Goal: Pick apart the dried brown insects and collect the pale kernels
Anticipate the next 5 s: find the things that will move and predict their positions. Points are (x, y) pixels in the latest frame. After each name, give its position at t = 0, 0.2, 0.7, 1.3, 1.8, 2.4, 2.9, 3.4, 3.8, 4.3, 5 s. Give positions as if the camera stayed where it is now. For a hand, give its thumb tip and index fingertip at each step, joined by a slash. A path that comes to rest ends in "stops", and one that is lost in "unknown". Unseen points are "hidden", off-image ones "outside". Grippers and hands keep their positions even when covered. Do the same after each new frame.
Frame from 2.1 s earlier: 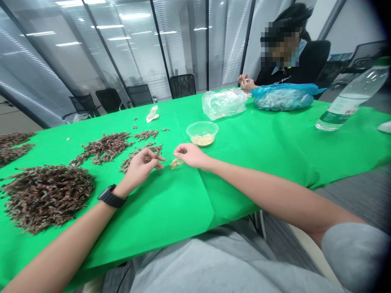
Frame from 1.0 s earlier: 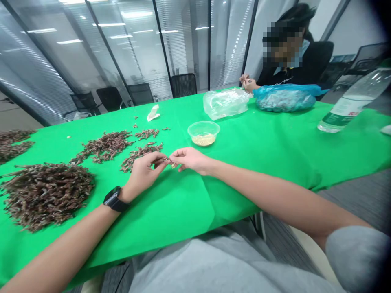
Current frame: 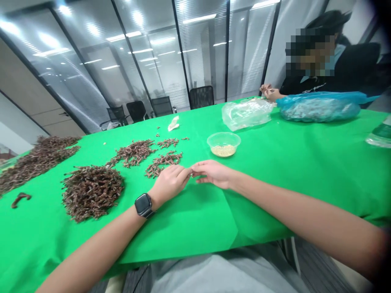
dried brown insect: (191, 172) (191, 171) (189, 171) (190, 170) (190, 170) (186, 165) (190, 166) (190, 167) (189, 169) stops
left hand: (189, 175)/(191, 173) (191, 175)/(189, 176) (187, 173)/(189, 171) (186, 173)/(190, 170) (186, 173)/(190, 171) (186, 167)/(183, 168) (191, 167)/(191, 167) (194, 171)/(195, 171) (193, 176)/(196, 177) stops

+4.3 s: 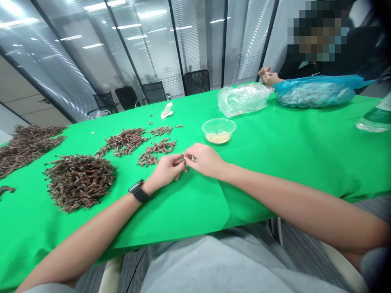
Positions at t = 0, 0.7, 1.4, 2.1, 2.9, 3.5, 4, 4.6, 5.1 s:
dried brown insect: (183, 158) (184, 158) (185, 159) (183, 160) (177, 154) (177, 154) (178, 153) (181, 150) (185, 151)
left hand: (186, 165)/(190, 166) (186, 162)/(188, 166) (184, 163)/(187, 167) (185, 158)/(184, 164) (182, 156)/(182, 153) (182, 156)/(182, 154) (182, 156)/(182, 153) (185, 152)/(181, 152) (187, 152)/(184, 152)
right hand: (186, 159)/(187, 162) (187, 157)/(189, 161) (186, 158)/(188, 157) (187, 155)/(183, 155) (190, 156)/(190, 154) (195, 160)/(197, 160) (196, 154)/(195, 157) (192, 156)/(189, 150) (189, 156)/(190, 155)

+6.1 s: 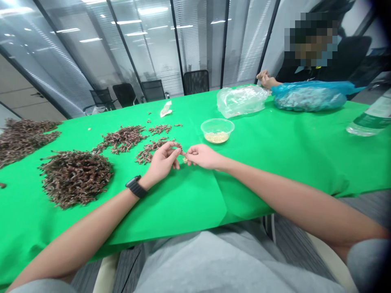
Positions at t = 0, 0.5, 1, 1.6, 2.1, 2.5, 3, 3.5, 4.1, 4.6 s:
left hand: (183, 150)/(180, 149) (182, 149)/(179, 149) (185, 151)/(181, 152) (187, 153)/(185, 154) (185, 158)/(183, 153) (186, 156)/(183, 154) (186, 157)/(183, 153) (185, 155)/(182, 152) (185, 152)/(183, 155) (185, 157)/(183, 154)
right hand: (182, 158)/(188, 163) (185, 158)/(187, 162) (185, 150)/(187, 152) (186, 152)/(186, 154) (183, 152)/(186, 154) (184, 152)/(187, 152) (183, 150)/(185, 154) (184, 148)/(188, 151) (187, 154)/(190, 156) (187, 154)/(190, 158)

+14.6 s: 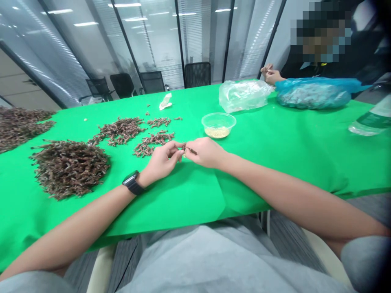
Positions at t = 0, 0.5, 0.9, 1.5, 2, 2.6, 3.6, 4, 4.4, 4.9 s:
left hand: (186, 153)/(185, 151) (186, 154)/(184, 151) (185, 155)/(184, 153) (185, 152)/(184, 148) (186, 150)/(180, 147) (185, 150)/(182, 153) (182, 145)/(181, 145) (185, 149)/(187, 150) stops
right hand: (187, 151)/(191, 156) (187, 152)/(192, 158) (186, 153)/(195, 159) (186, 150)/(187, 157) (184, 151)/(183, 154) (182, 155)/(186, 157) (181, 148)/(186, 151) (182, 151)/(183, 155) (185, 146)/(184, 150) (184, 149)/(185, 156)

